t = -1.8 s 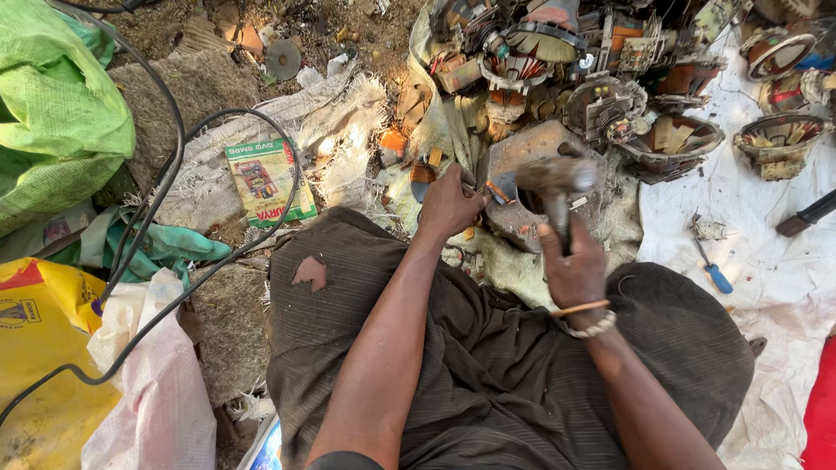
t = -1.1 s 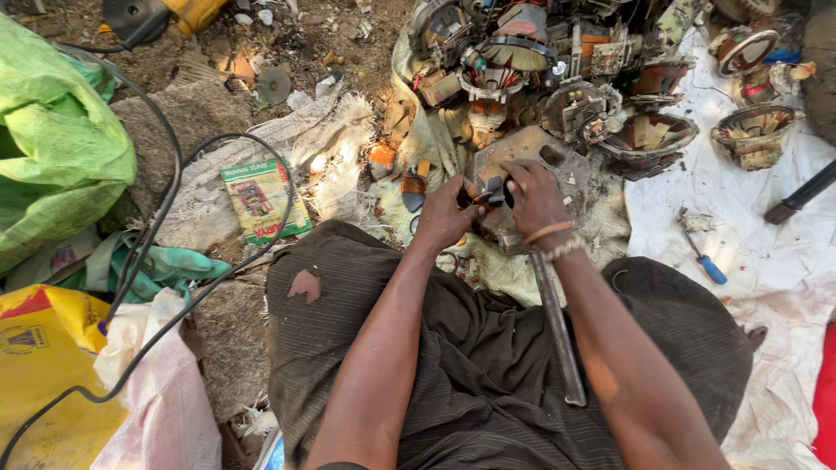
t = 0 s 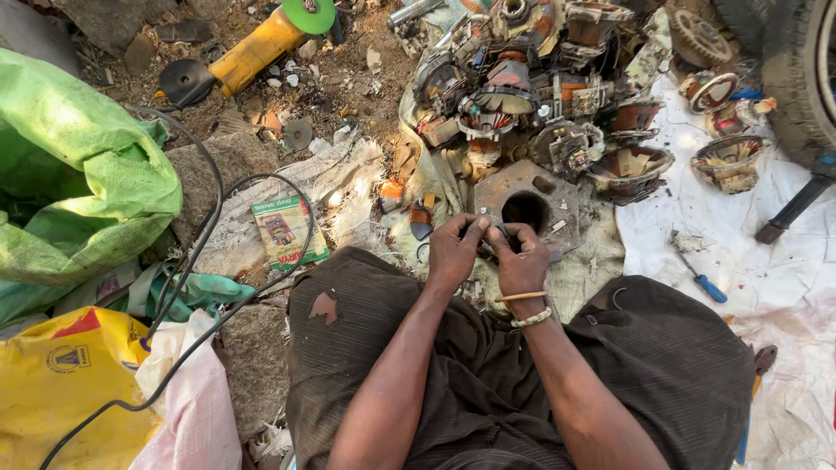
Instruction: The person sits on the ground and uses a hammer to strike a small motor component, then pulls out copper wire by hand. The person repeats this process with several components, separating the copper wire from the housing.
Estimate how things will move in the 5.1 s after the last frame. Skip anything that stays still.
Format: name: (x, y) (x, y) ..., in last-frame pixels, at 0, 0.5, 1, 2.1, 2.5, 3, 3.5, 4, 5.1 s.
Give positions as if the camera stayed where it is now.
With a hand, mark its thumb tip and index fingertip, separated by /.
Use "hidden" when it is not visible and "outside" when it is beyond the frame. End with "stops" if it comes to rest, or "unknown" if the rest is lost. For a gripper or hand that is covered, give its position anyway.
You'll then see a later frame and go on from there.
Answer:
left hand: (482, 224)/(484, 225) (477, 219)/(483, 228) (476, 219)/(477, 225) (482, 223)/(477, 230) (477, 219)/(476, 225) (478, 217)/(477, 224) (487, 233)/(488, 220) (491, 242)/(482, 233) (476, 249)/(477, 229)
right hand: (491, 233)/(498, 232) (483, 227)/(491, 230) (492, 212)/(496, 222) (491, 244)/(496, 239) (480, 226)/(490, 227) (491, 223)/(495, 240) (495, 231)/(505, 218) (496, 235)/(498, 230) (496, 231)/(491, 258)

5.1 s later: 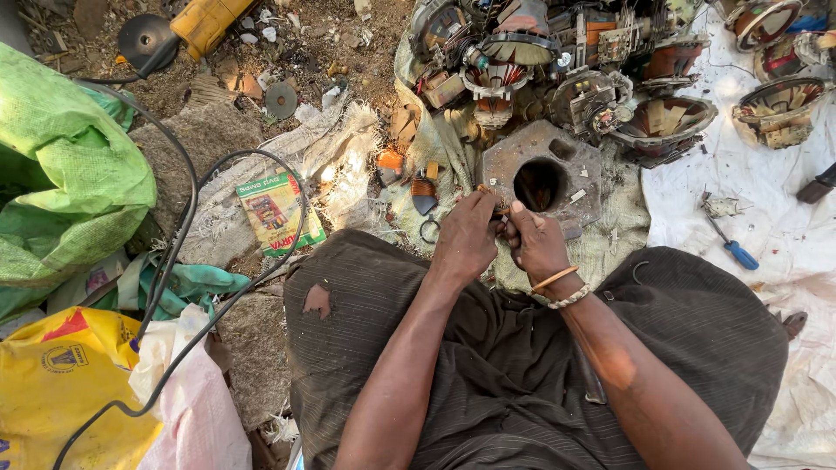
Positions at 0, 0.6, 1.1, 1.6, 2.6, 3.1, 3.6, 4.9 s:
metal-handled hammer: (585, 366) (585, 366) (570, 312) (564, 312) (550, 311) stops
small copper-wound motor component: (500, 209) (502, 213) (483, 198) (481, 188) (497, 212) (489, 218) (504, 208) (515, 206)
left hand: (494, 223)/(496, 202) (496, 209)/(494, 193) (488, 201)/(476, 186) (490, 200)/(479, 178) (498, 201)/(491, 195) (488, 200)/(487, 208) (507, 213)/(508, 196) (517, 208)/(511, 193)
right hand: (517, 202)/(510, 232) (515, 205)/(506, 229) (552, 241)/(545, 235) (412, 227)/(417, 188) (494, 217)/(504, 206) (493, 225)/(503, 221) (515, 208)/(519, 197) (530, 205)/(534, 185)

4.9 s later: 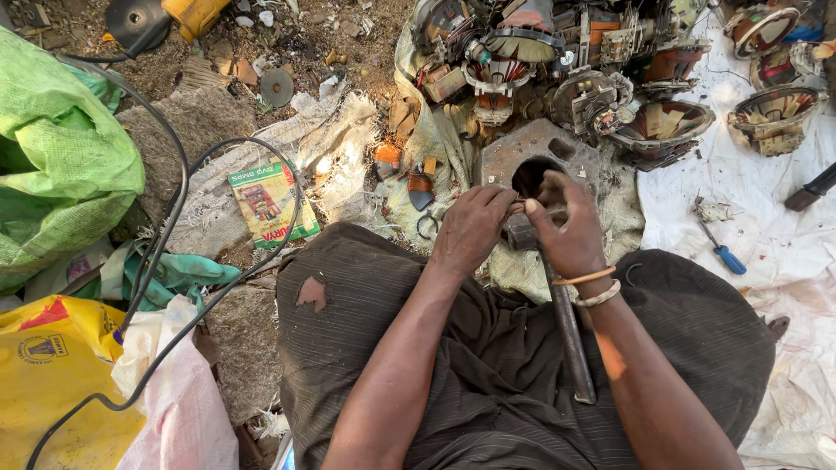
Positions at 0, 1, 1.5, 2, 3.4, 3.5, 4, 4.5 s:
small copper-wound motor component: (517, 206) (512, 206) (490, 210) (499, 206) (513, 215) (514, 216) (510, 204) (512, 207)
left hand: (519, 209)/(514, 193) (509, 198)/(510, 196) (478, 181)/(490, 195) (492, 176)/(491, 174) (506, 221)/(509, 201) (505, 221)/(505, 205) (502, 208)/(502, 195) (514, 222)/(505, 198)
right hand: (532, 206)/(536, 186) (516, 197)/(511, 201) (516, 193)/(514, 197) (556, 173)/(537, 182) (524, 214)/(524, 206) (520, 219)/(522, 208) (523, 229)/(527, 220) (527, 202)/(528, 199)

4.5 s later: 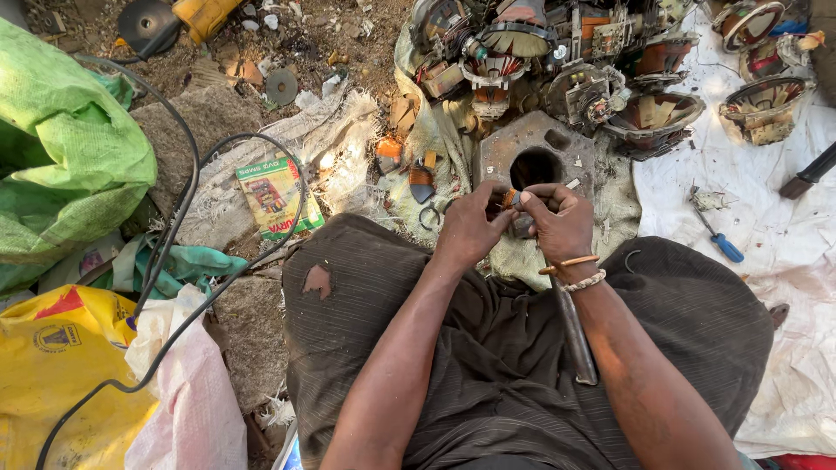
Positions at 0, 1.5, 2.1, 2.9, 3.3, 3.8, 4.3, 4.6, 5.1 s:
metal-handled hammer: (568, 313) (568, 313) (568, 313) (568, 313) (568, 313) (563, 303) (519, 202) (493, 198) (492, 206)
small copper-wound motor component: (509, 200) (496, 173) (485, 188) (514, 214) (509, 211) (495, 180) (486, 186) (481, 197) (490, 176)
left hand: (511, 215)/(502, 191) (488, 178)/(489, 167) (457, 157)/(465, 137) (503, 214)/(501, 201) (502, 201)/(497, 191) (475, 202)/(469, 192) (480, 214)/(461, 165) (485, 222)/(460, 178) (485, 223)/(454, 177)
right hand: (523, 195)/(524, 193) (487, 158)/(478, 156) (466, 216)/(470, 191) (502, 227)/(502, 217) (512, 208)/(506, 208) (539, 259)/(566, 255) (514, 217)/(530, 199) (495, 223)/(511, 207) (501, 228)/(518, 214)

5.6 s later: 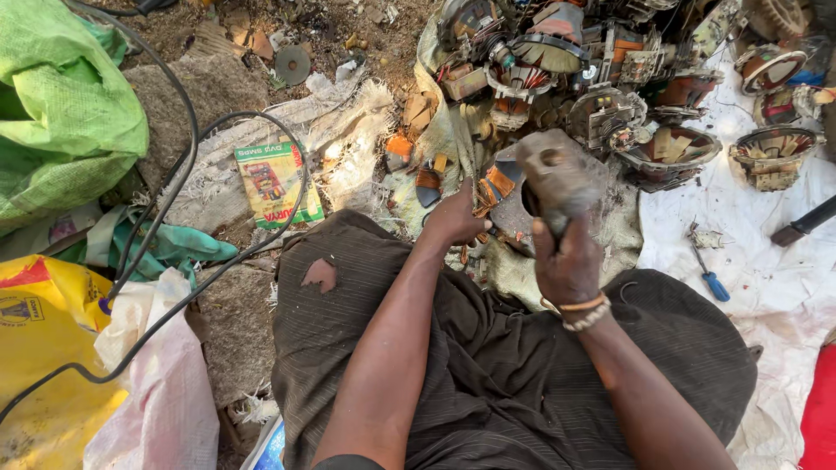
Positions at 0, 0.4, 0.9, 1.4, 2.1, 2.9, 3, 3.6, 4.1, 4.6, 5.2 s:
metal-handled hammer: (559, 202) (555, 238) (571, 239) (562, 213) (563, 228) (562, 261) stops
small copper-wound motor component: (496, 185) (491, 187) (501, 197) (503, 199) (501, 199) (529, 234) (532, 231) (484, 191) (415, 179) (376, 150) (455, 181)
broken copper coil fragment: hidden hidden hidden hidden hidden hidden hidden (515, 247) (453, 225) (474, 228) hidden
left hand: (483, 230)/(460, 177) (495, 222)/(468, 177) (487, 208)/(478, 187) (481, 205)/(466, 186) (472, 205)/(473, 200) (519, 244)/(519, 221) (522, 237)/(519, 214) (496, 198)/(495, 184) (417, 159)/(420, 150) (399, 138)/(396, 135) (461, 183)/(464, 163)
right hand: (535, 223)/(556, 207) (540, 252)/(545, 264) (562, 258)/(555, 267) (550, 242)/(565, 228) (547, 247)/(566, 229) (545, 248)/(542, 228) (549, 237)/(539, 224) (535, 246)/(520, 241) (458, 226)/(461, 221) (485, 216)/(478, 201) (467, 180)/(486, 130)

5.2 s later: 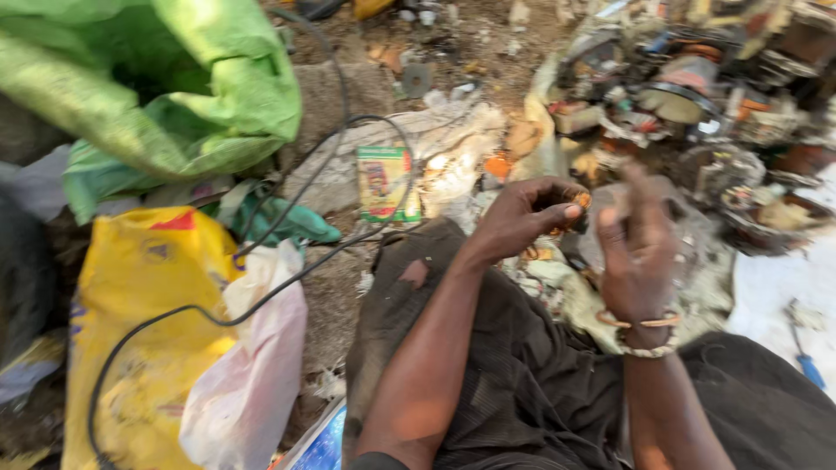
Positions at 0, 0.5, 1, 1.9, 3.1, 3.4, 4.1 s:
small copper-wound motor component: (575, 205) (607, 236) (609, 244) (615, 241) (620, 237) (612, 243) (605, 259)
left hand: (582, 207)/(585, 190) (626, 247)/(617, 221) (616, 229)/(606, 221) (621, 261)/(624, 234) (629, 255)/(623, 208) (621, 224)/(616, 218) (624, 237)/(627, 196)
right hand: (597, 204)/(626, 160) (618, 259)/(624, 248) (610, 261)/(629, 250) (638, 258)/(640, 251) (640, 256)/(640, 250) (627, 263)/(630, 255) (615, 269)/(614, 260)

